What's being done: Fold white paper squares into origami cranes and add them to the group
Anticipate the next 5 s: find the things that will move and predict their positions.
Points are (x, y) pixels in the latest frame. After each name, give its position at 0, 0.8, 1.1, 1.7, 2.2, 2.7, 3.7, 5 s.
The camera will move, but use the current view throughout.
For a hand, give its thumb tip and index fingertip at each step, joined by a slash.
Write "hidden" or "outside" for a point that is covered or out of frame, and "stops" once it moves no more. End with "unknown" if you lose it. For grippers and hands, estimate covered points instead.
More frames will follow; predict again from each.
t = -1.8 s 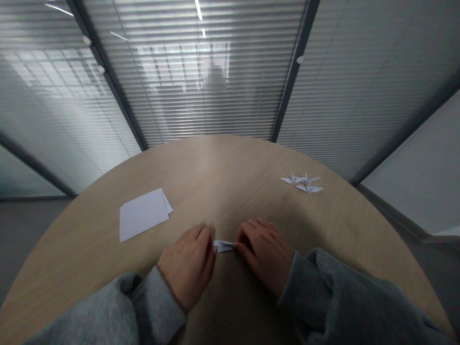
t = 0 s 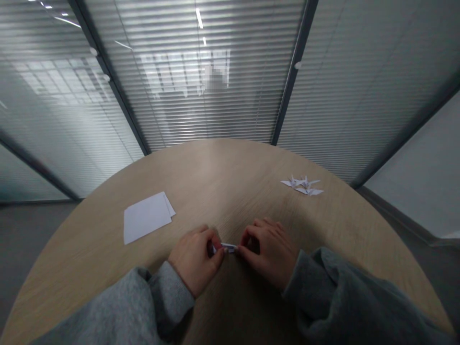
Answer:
partly folded white paper crane: (228, 248) (226, 247) (226, 248) (226, 248) (226, 249) (227, 249) (226, 241) (233, 236)
left hand: (220, 249)/(217, 253) (221, 249)/(219, 254) (217, 248)/(217, 252) (215, 247)/(215, 252) (224, 248)/(216, 252) (219, 248)/(216, 251) (219, 238)/(221, 237) (231, 239)/(229, 245)
right hand: (239, 245)/(243, 248) (239, 247)/(233, 247) (241, 244)/(232, 245) (249, 243)/(230, 243) (247, 243)/(230, 246) (235, 251)/(232, 246) (234, 239)/(234, 239) (238, 231)/(243, 238)

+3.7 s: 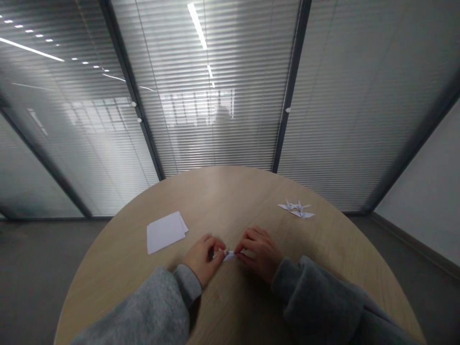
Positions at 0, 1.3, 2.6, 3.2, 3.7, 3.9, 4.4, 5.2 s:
partly folded white paper crane: (229, 255) (234, 249) (232, 246) (232, 246) (233, 246) (234, 246) (237, 246) (234, 248)
left hand: (224, 251)/(225, 251) (233, 250)/(231, 257) (232, 246)/(232, 251) (233, 246)/(236, 251) (231, 247)/(235, 249) (230, 247)/(233, 244) (234, 252)/(232, 253) (233, 249)/(230, 251)

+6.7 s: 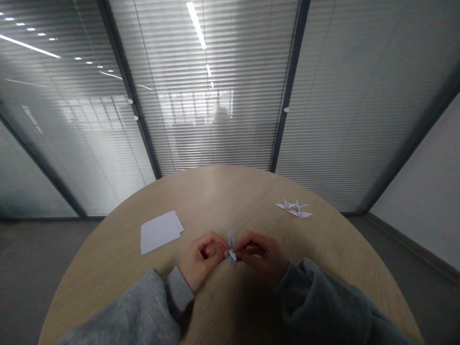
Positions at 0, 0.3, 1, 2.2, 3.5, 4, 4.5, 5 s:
right hand: (234, 252)/(235, 254) (237, 253)/(235, 256) (233, 249)/(236, 249) (236, 253)/(243, 259) (235, 247)/(235, 252) (232, 249)/(234, 251) (233, 247)/(239, 242) (232, 247)/(235, 244)

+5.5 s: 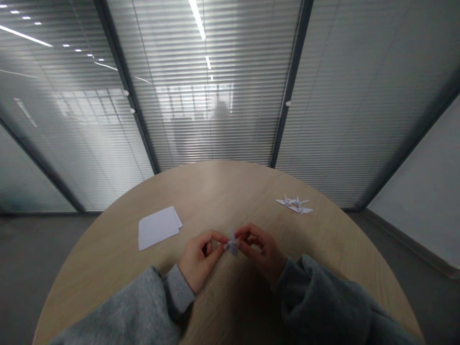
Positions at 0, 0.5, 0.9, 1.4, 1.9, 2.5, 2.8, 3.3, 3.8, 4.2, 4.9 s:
right hand: (234, 240)/(233, 239) (235, 240)/(236, 243) (236, 236)/(233, 240) (234, 243)/(236, 243) (235, 245)/(241, 247) (233, 245)/(235, 245) (231, 246)/(235, 245) (233, 247)/(234, 249) (232, 249)/(236, 246) (235, 244)/(237, 247) (233, 246)/(239, 252)

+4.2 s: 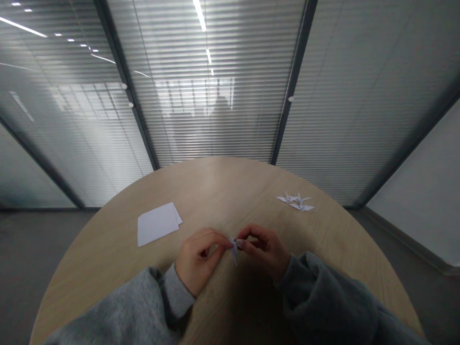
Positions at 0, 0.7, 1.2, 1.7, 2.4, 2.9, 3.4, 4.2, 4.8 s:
partly folded white paper crane: (235, 247) (234, 245) (233, 245) (230, 241) stops
left hand: (224, 243)/(232, 249) (225, 242)/(228, 238) (229, 243)/(227, 247) (226, 241)/(225, 246) (230, 239)/(230, 245) (231, 240)/(227, 242) (232, 241)/(228, 242) (226, 237)/(225, 238) (227, 239)/(226, 242)

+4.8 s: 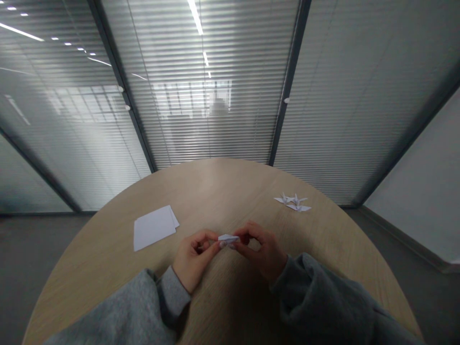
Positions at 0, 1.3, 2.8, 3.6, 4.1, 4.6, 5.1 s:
right hand: (230, 241)/(233, 242) (230, 243)/(235, 247) (233, 243)/(231, 244) (232, 243)/(234, 251) (233, 246)/(233, 254) stops

